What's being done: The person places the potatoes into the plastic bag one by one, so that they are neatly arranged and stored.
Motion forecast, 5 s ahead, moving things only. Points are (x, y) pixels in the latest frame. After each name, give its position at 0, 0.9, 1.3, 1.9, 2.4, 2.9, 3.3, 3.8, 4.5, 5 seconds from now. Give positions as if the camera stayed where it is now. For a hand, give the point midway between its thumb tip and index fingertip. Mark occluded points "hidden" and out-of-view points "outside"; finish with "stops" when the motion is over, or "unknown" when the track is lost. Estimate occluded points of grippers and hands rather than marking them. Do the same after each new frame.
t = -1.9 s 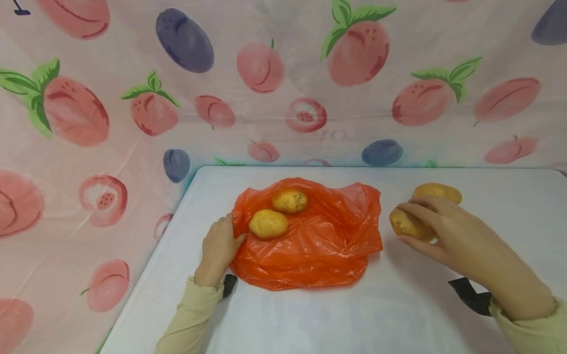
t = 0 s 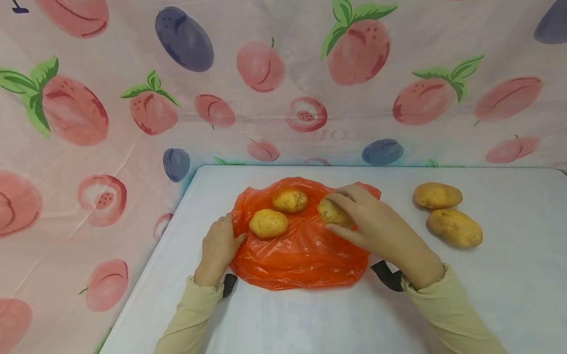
yellow potato: (338, 212) (318, 217) (316, 218) (313, 218) (309, 218) stops
right hand: (326, 217) (308, 218) (305, 218) (302, 220) (298, 220) (296, 219) (295, 220) (300, 219) (324, 218) (342, 218)

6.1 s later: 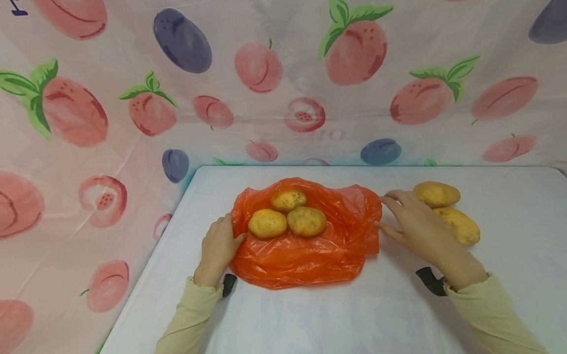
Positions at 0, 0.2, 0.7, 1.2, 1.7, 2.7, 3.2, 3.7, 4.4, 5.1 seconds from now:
yellow potato: (455, 225) (455, 225) (455, 225) (455, 225) (455, 225) (451, 224) (447, 215) (431, 199) (392, 189) (344, 199)
right hand: (379, 213) (388, 213) (410, 217) (425, 218) (433, 224) (437, 224) (435, 214) (421, 201) (382, 190) (336, 200)

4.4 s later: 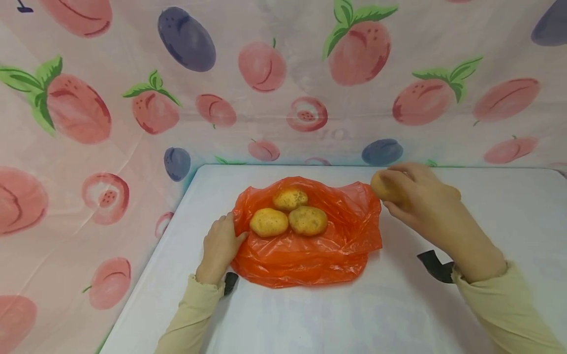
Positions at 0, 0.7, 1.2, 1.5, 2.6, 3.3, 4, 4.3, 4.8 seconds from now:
yellow potato: (395, 189) (347, 198) (317, 210) (305, 218) (286, 241) (281, 251) stops
right hand: (385, 190) (338, 200) (310, 214) (298, 223) (277, 249) (272, 257) (273, 255) (282, 248) (303, 241)

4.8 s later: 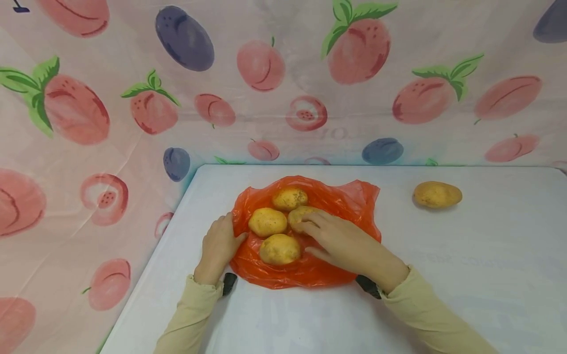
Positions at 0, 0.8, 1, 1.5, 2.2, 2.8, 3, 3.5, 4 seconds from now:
right hand: (302, 241) (334, 231) (340, 229) (357, 223) (378, 212) (395, 201) (402, 198) (414, 194) (421, 196)

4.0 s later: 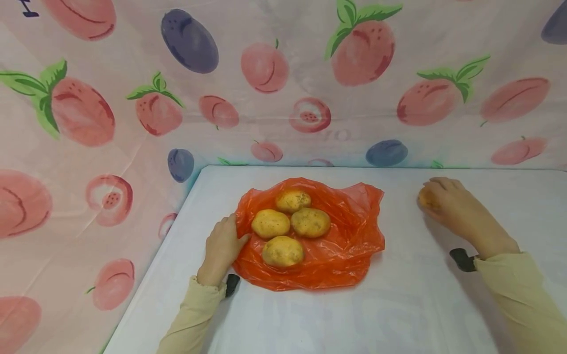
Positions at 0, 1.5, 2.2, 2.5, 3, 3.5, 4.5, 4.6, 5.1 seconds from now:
yellow potato: (440, 200) (427, 189) (408, 186) (397, 184) (377, 186) (355, 192) (329, 218) (329, 220) (332, 231)
right hand: (425, 199) (418, 192) (400, 189) (390, 188) (373, 191) (352, 196) (322, 221) (322, 223) (325, 237)

